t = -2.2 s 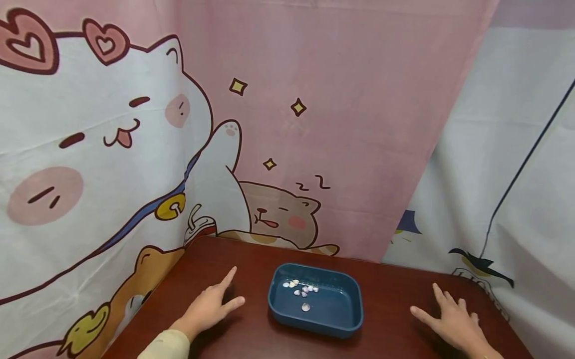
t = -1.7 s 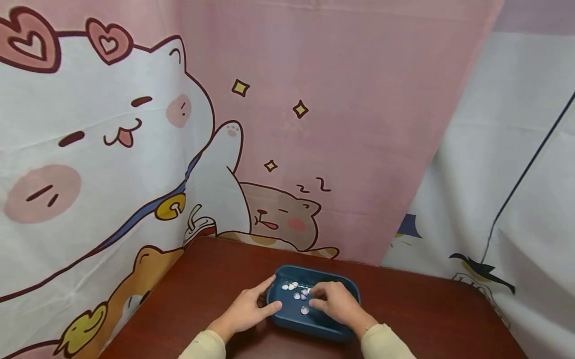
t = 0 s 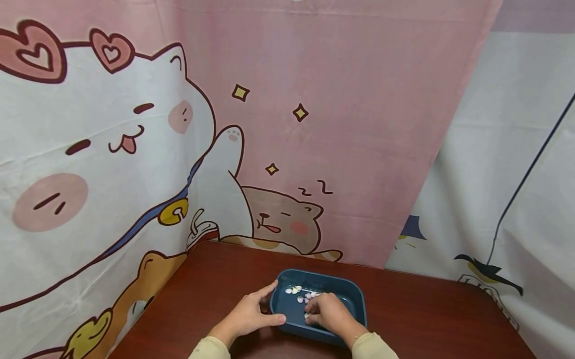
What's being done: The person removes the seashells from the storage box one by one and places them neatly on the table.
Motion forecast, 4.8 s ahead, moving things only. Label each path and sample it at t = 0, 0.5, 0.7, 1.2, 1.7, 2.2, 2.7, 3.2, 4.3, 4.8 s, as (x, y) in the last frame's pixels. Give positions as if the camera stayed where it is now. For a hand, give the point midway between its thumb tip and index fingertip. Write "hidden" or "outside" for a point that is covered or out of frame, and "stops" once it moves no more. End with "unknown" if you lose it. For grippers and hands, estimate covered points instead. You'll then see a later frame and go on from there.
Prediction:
round pale lilac seashell: (306, 316) (306, 316) (306, 316) (306, 315) (306, 315) (306, 315) (308, 307) (366, 281) (368, 312) (368, 312)
right hand: (311, 320) (310, 319) (311, 319) (311, 319) (310, 317) (312, 320) (314, 310) (371, 285) (372, 315) (373, 315)

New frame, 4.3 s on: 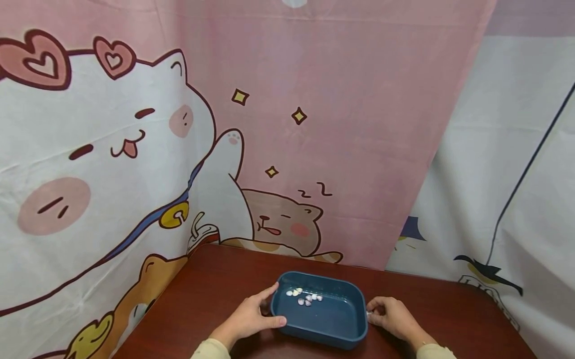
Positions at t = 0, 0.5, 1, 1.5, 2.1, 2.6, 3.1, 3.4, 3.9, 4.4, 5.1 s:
right hand: (373, 316) (373, 317) (374, 317) (373, 316) (377, 295) (342, 280) (306, 304) (306, 303) (303, 307) stops

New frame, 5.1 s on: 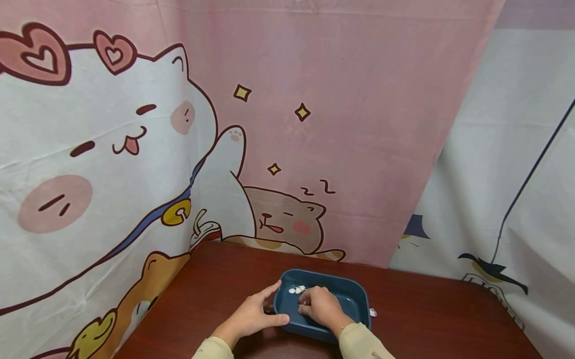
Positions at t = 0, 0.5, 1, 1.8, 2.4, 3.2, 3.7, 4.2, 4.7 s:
small lilac and white seashell: hidden hidden hidden (328, 292) (389, 290) (381, 314) stops
right hand: (305, 308) (305, 310) (308, 313) (334, 296) (395, 294) (385, 317) (384, 316) (384, 315) (385, 300)

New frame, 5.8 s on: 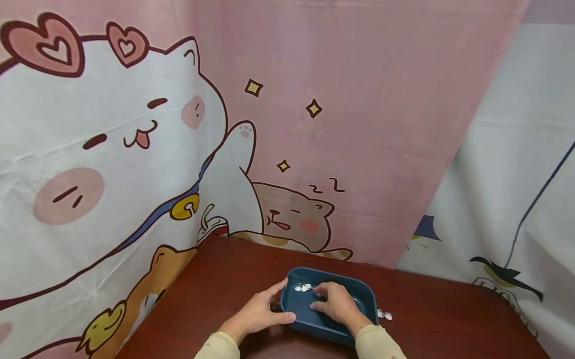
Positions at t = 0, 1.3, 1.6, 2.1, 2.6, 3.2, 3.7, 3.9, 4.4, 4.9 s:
small purple seashell: (313, 307) (313, 309) (316, 302) (400, 297) (399, 319) stops
right hand: (318, 301) (317, 312) (322, 305) (403, 300) (404, 321) (400, 319) (400, 320) (400, 318) (402, 318) (359, 280)

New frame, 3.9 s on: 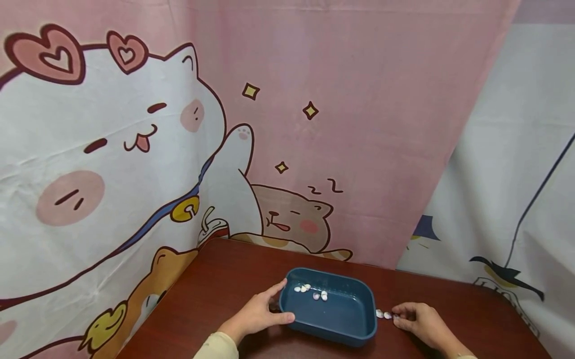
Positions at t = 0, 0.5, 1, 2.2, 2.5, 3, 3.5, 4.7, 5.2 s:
purple-tinged white seashell: (316, 296) (316, 296) (316, 296) (316, 294) (315, 294) (312, 284) (373, 274) (406, 319) (405, 319)
right hand: (399, 319) (401, 318) (358, 280) (322, 299) (320, 299) (320, 287) (378, 279) (410, 322) (408, 323)

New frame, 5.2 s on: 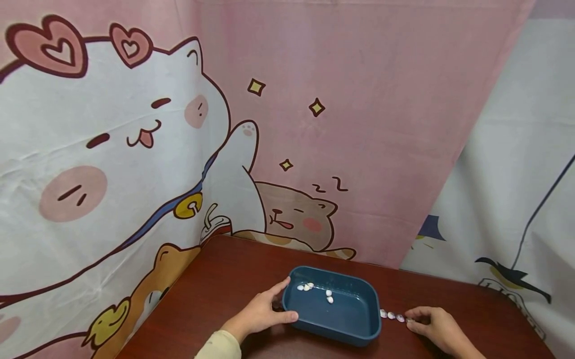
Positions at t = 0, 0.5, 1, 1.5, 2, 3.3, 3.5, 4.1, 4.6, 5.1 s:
small white seashell: (329, 293) (329, 293) (329, 293) (329, 293) (329, 293) (329, 293) (329, 293) (327, 295) (326, 301) (327, 306)
right hand: (412, 323) (411, 322) (411, 321) (411, 321) (392, 285) (336, 296) (334, 298) (330, 300) (331, 305) (332, 307)

